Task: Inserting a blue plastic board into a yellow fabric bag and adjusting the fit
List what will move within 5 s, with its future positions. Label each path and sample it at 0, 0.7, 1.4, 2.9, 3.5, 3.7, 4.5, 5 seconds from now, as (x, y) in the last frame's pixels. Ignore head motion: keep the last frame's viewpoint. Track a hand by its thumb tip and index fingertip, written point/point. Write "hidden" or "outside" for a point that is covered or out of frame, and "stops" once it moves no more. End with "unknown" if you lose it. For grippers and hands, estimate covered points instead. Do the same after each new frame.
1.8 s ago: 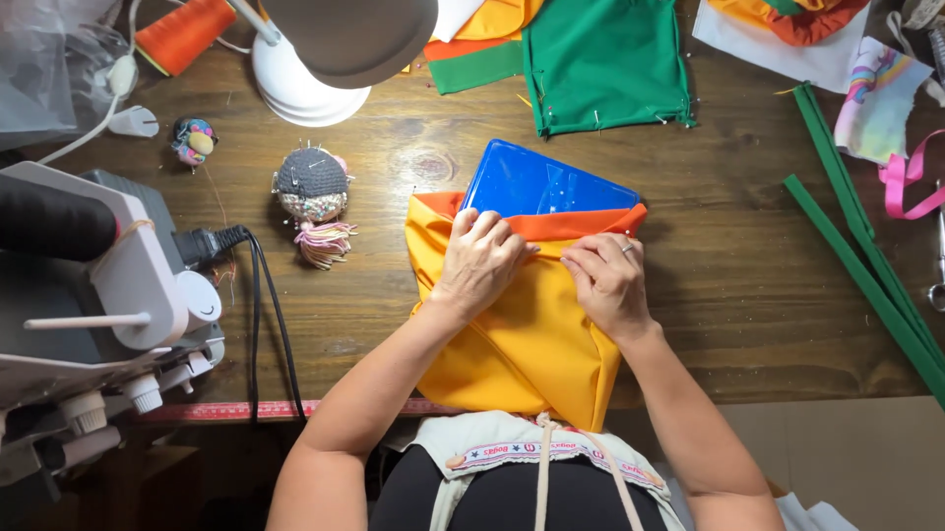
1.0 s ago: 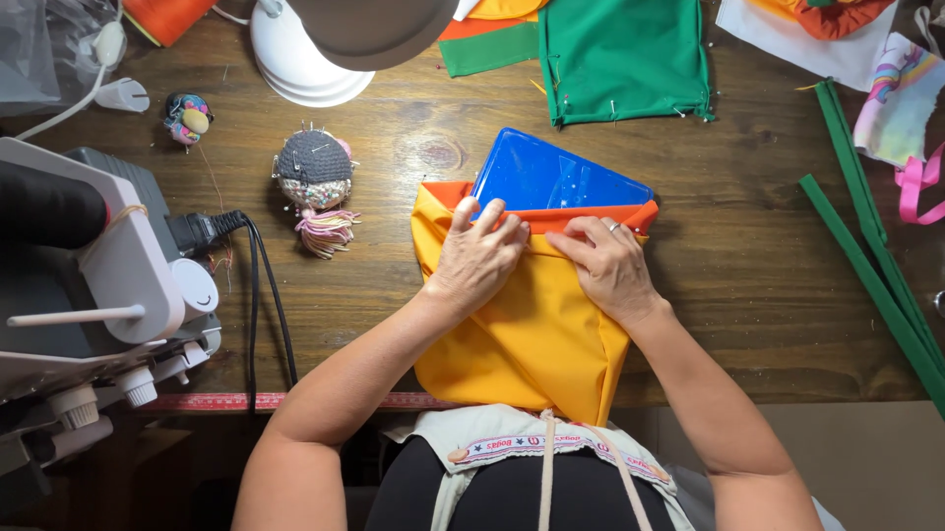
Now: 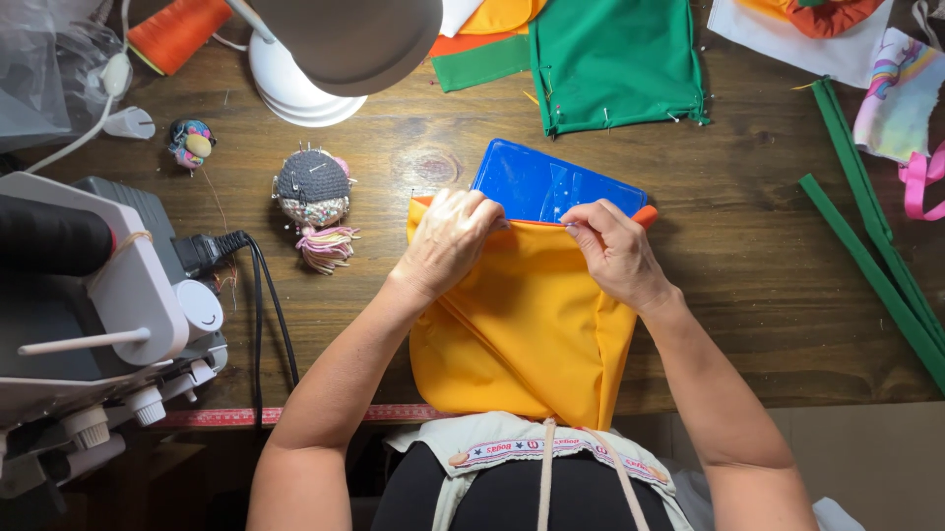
left hand: (506, 220)/(494, 219) (536, 230)/(533, 231) (532, 233)/(525, 227) (541, 251)/(535, 240) (547, 255)/(523, 241) (543, 255)/(519, 246) (529, 242)/(529, 239) (533, 244)/(528, 248)
right hand: (566, 224)/(562, 223) (563, 236)/(561, 229) (560, 235)/(559, 229) (552, 252)/(553, 241) (551, 244)/(552, 244) (553, 247)/(554, 245) (552, 252)/(556, 243) (551, 248)/(547, 241)

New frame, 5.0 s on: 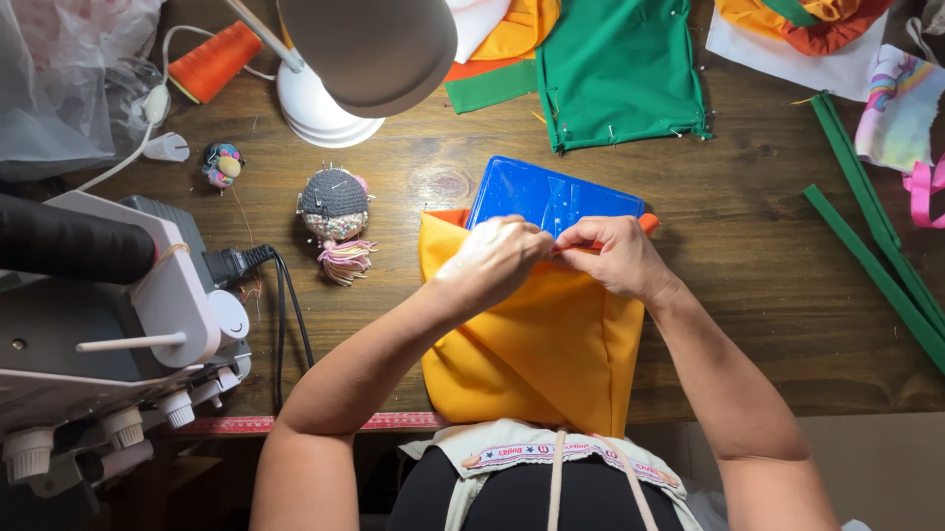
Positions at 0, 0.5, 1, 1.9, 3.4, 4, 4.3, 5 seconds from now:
yellow fabric bag with orange lining: (533, 329) (533, 326) (532, 325) (530, 325) (528, 334) (524, 336) (522, 328) (516, 321)
sewing pin: hidden hidden hidden hidden hidden hidden (546, 206) (523, 222)
left hand: (541, 253)/(536, 257) (539, 243)/(532, 241) (542, 246)/(534, 243) (547, 253)/(541, 247) (547, 234)/(545, 235) (546, 232)/(544, 233) (547, 235)/(549, 236) (517, 237)/(520, 235)
right hand: (558, 257)/(554, 251) (574, 260)/(579, 241) (578, 251)/(577, 245) (569, 254)/(572, 252) (319, 221)/(337, 222) (308, 215)/(324, 219) (559, 182)/(575, 181) (538, 210)/(551, 212)

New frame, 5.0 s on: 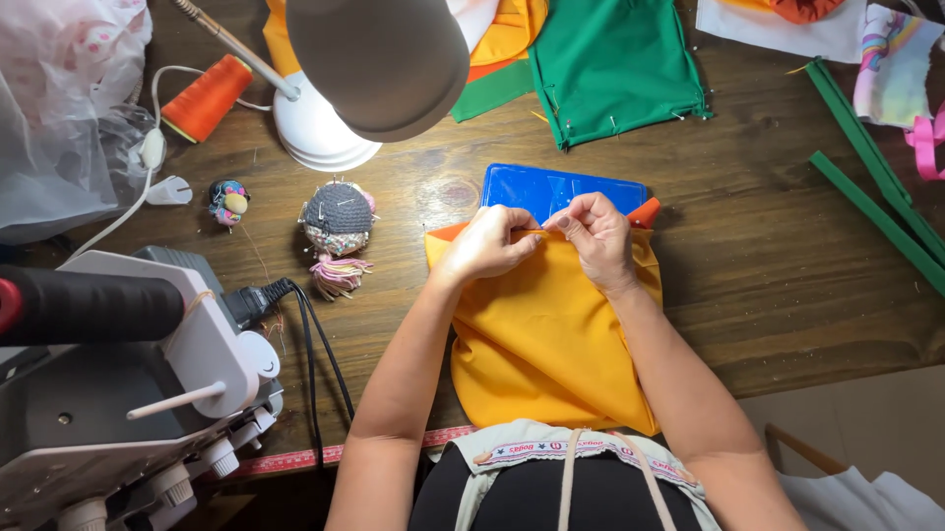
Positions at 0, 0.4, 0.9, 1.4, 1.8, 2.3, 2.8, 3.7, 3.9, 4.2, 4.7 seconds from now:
yellow fabric bag with orange lining: (543, 326) (543, 325) (542, 326) (542, 326) (541, 325) (542, 327) (543, 328) (560, 331) stops
left hand: (534, 242)/(537, 240) (537, 236)/(534, 240) (536, 236)/(533, 242) (537, 236)/(537, 241) (536, 237)/(537, 239) (538, 246)/(540, 241) (536, 253)/(540, 245) (582, 255)/(585, 236) (593, 248)/(582, 246) (597, 244)/(575, 246) (592, 240)/(580, 241)
right hand: (554, 213)/(567, 213) (556, 215)/(571, 216) (558, 213)/(571, 216) (545, 229)/(560, 236) (547, 224)/(560, 231) (546, 216)/(554, 210) (543, 218)/(541, 225) (610, 249)/(618, 237) (617, 247)/(619, 242) stops

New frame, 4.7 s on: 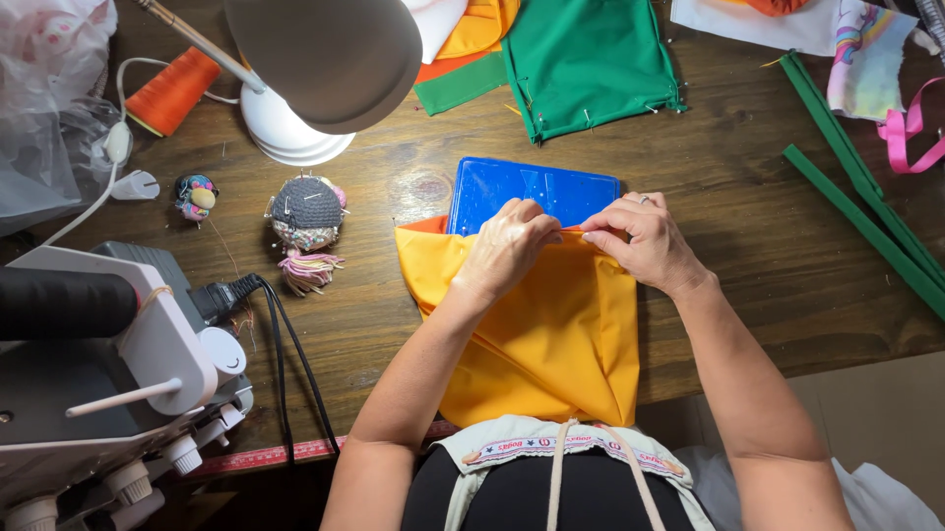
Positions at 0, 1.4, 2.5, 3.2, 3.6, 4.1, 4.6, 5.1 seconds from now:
yellow fabric bag with orange lining: (534, 320) (529, 322) (530, 325) (522, 341) (528, 333) (528, 318) stops
right hand: (586, 235)/(585, 231) (576, 251)/(580, 235) (564, 232)/(568, 222) (311, 237)/(324, 226) (327, 221)/(340, 222) (580, 200)/(592, 205) (573, 209)/(586, 216) (569, 215)/(584, 224)

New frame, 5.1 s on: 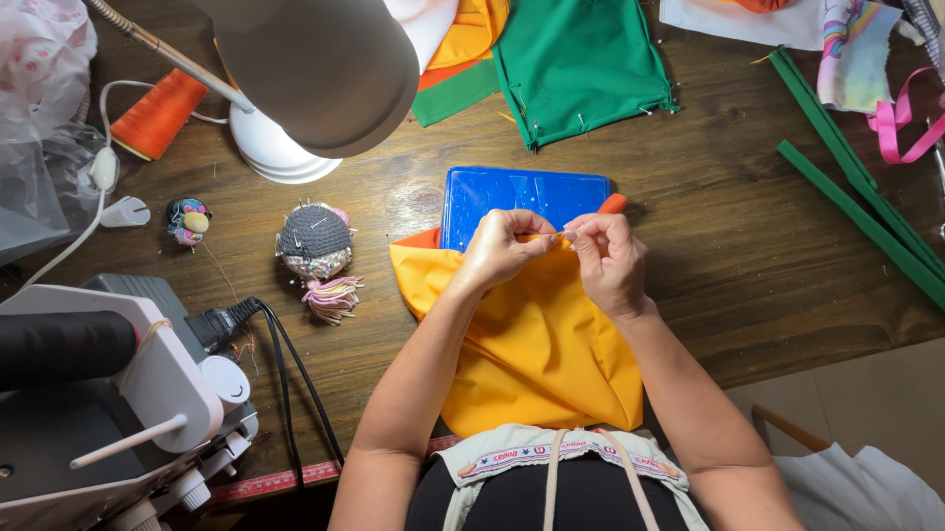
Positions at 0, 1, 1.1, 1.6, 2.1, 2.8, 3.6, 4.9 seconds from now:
yellow fabric bag with orange lining: (536, 329) (532, 332) (531, 331) (531, 331) (532, 330) (533, 331) (531, 335) (563, 345)
left hand: (549, 246)/(553, 241) (546, 241)/(549, 240) (547, 242)/(548, 242) (550, 243)/(551, 239) (549, 250)/(555, 242) (549, 249)/(557, 236) (563, 267)/(565, 274) (653, 282)/(644, 281)
right hand: (571, 227)/(586, 236) (546, 256)/(560, 257) (546, 254)/(560, 257) (560, 242)/(569, 248) (558, 218)/(567, 222) (555, 218)/(552, 223) (605, 250)/(605, 240) (668, 261)/(668, 257)

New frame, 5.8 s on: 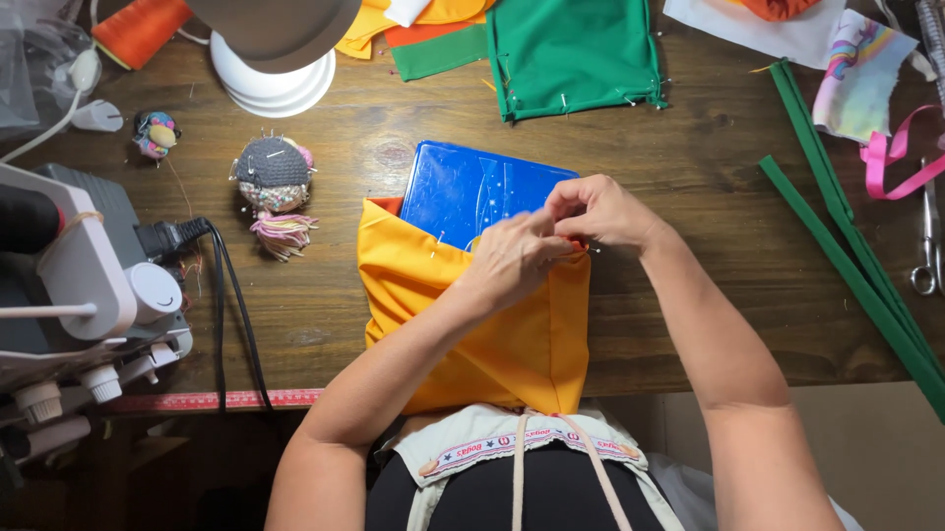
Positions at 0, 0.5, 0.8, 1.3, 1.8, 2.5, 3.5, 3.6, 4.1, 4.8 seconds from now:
yellow fabric bag with orange lining: (480, 313) (480, 307) (493, 311) (490, 309) (490, 307) (490, 306) (498, 299) (490, 298) (483, 294) (497, 310)
left hand: (560, 255)/(566, 252) (577, 225)/(574, 220) (572, 242)/(570, 236) (570, 251)/(569, 244) (571, 237)/(568, 232) (568, 236)/(568, 231) (572, 230)/(566, 226) (565, 219)/(559, 216) (535, 195)/(528, 195) (582, 228)/(573, 228)
right hand: (556, 234)/(548, 224) (582, 245)/(582, 234) (600, 231)/(603, 241) (586, 240)/(584, 233) (573, 236)/(569, 225) (574, 229)/(574, 238) (482, 170)/(485, 160) (361, 197)/(358, 189) (273, 179)/(287, 179) (369, 138)/(373, 126)

